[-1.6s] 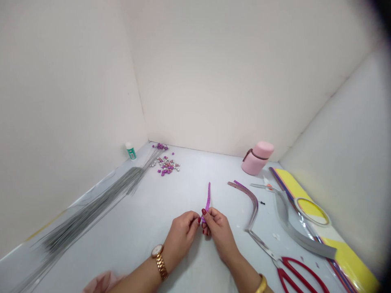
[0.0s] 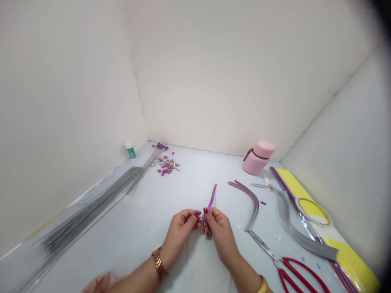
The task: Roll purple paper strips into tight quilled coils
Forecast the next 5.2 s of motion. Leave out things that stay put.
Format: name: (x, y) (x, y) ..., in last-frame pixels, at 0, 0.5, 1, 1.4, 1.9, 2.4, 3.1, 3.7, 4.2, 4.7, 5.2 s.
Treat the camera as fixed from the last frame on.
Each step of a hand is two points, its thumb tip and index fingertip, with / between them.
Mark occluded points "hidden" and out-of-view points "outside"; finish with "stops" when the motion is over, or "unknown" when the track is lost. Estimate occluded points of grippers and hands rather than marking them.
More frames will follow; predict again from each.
left hand: (200, 214)/(203, 216) (202, 216)/(204, 219) (202, 215)/(206, 218) (204, 217)/(204, 220) (202, 217)/(200, 215) (196, 217)/(200, 219) (201, 214)/(200, 220) (198, 215)/(199, 221) (197, 213)/(198, 219) (199, 216)/(201, 224) (197, 214)/(196, 214)
right hand: (206, 209)/(206, 221) (204, 210)/(205, 224) (203, 214)/(205, 226) (202, 213)/(203, 223) (200, 214)/(202, 222) (204, 209)/(205, 219) (204, 211)/(204, 220) (204, 210)/(204, 221) (204, 211)/(205, 221) (205, 210)/(205, 221) (206, 215)/(201, 206)

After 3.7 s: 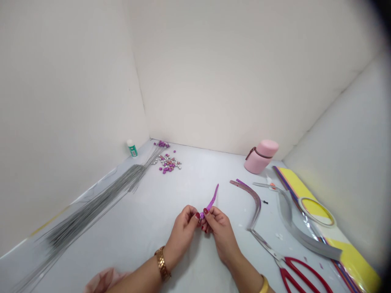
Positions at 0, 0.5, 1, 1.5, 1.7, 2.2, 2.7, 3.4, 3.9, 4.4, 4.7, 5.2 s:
purple paper strip: (210, 207) (209, 206) (208, 206) (203, 203) (199, 206) (203, 210) (200, 215) stops
left hand: (200, 214)/(201, 220) (199, 211)/(199, 218) (201, 214)/(203, 222) (199, 212)/(198, 212) (200, 212)/(198, 213) (198, 212)/(203, 211) (198, 209)/(201, 217) (198, 210)/(201, 208) (197, 212)/(201, 212) (197, 211)/(200, 212) (201, 211)/(204, 213) (196, 212)/(200, 211)
right hand: (206, 209)/(206, 219) (206, 209)/(207, 219) (207, 208)/(206, 220) (207, 213)/(203, 205) (205, 215)/(199, 213) (203, 215)/(199, 218) (202, 214)/(201, 224) (199, 216)/(199, 224) stops

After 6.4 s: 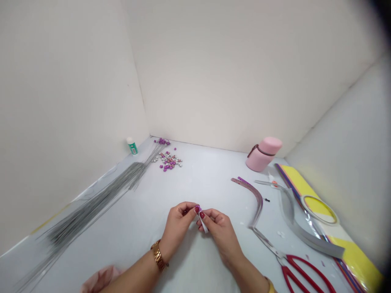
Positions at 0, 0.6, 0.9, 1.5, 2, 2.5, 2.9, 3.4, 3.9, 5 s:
left hand: (198, 208)/(200, 210) (196, 209)/(200, 211) (200, 216)/(207, 212) (199, 210)/(202, 211) (196, 210)/(201, 211) (200, 210)/(202, 208) (199, 208)/(201, 209) (198, 213)/(203, 211) (199, 210)/(202, 212) (199, 210)/(201, 211)

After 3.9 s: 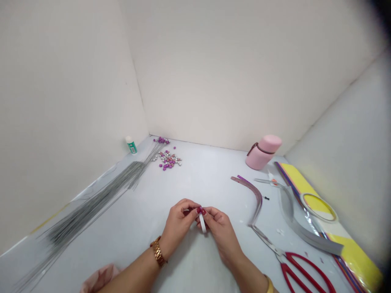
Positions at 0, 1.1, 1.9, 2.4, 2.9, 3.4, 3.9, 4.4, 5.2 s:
right hand: (203, 209)/(198, 215) (202, 209)/(199, 215) (205, 209)/(200, 211) (203, 210)/(202, 206) (201, 212)/(198, 217) (201, 212)/(199, 216) (203, 210)/(198, 210) (201, 211)/(197, 214) (201, 211)/(200, 217)

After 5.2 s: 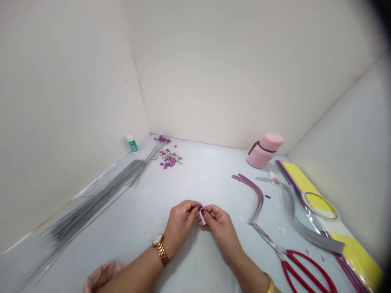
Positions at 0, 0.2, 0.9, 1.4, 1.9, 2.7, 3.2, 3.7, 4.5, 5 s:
left hand: (198, 208)/(203, 209) (199, 211)/(207, 209) (199, 206)/(201, 206) (199, 208)/(204, 208) (203, 211)/(204, 206) (201, 205)/(205, 207) (200, 211)/(199, 216) (203, 206)/(205, 208) (199, 205)/(201, 205) (202, 207)/(206, 207)
right hand: (202, 209)/(201, 214) (204, 208)/(202, 213) (201, 210)/(199, 212) (204, 209)/(201, 213) (205, 207)/(202, 213) (203, 210)/(202, 216) (201, 215)/(200, 222) (204, 209)/(203, 216) (202, 214)/(196, 213) (204, 209)/(202, 216)

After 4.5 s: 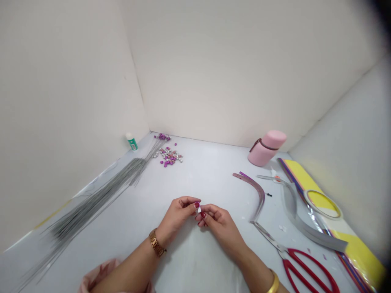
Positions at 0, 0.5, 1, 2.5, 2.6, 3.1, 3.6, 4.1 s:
right hand: (202, 213)/(197, 211) (205, 208)/(202, 215) (207, 207)/(204, 214) (207, 206)/(208, 207) (208, 205)/(207, 207) (208, 206)/(207, 208) (207, 208)/(207, 203) (207, 205)/(203, 207)

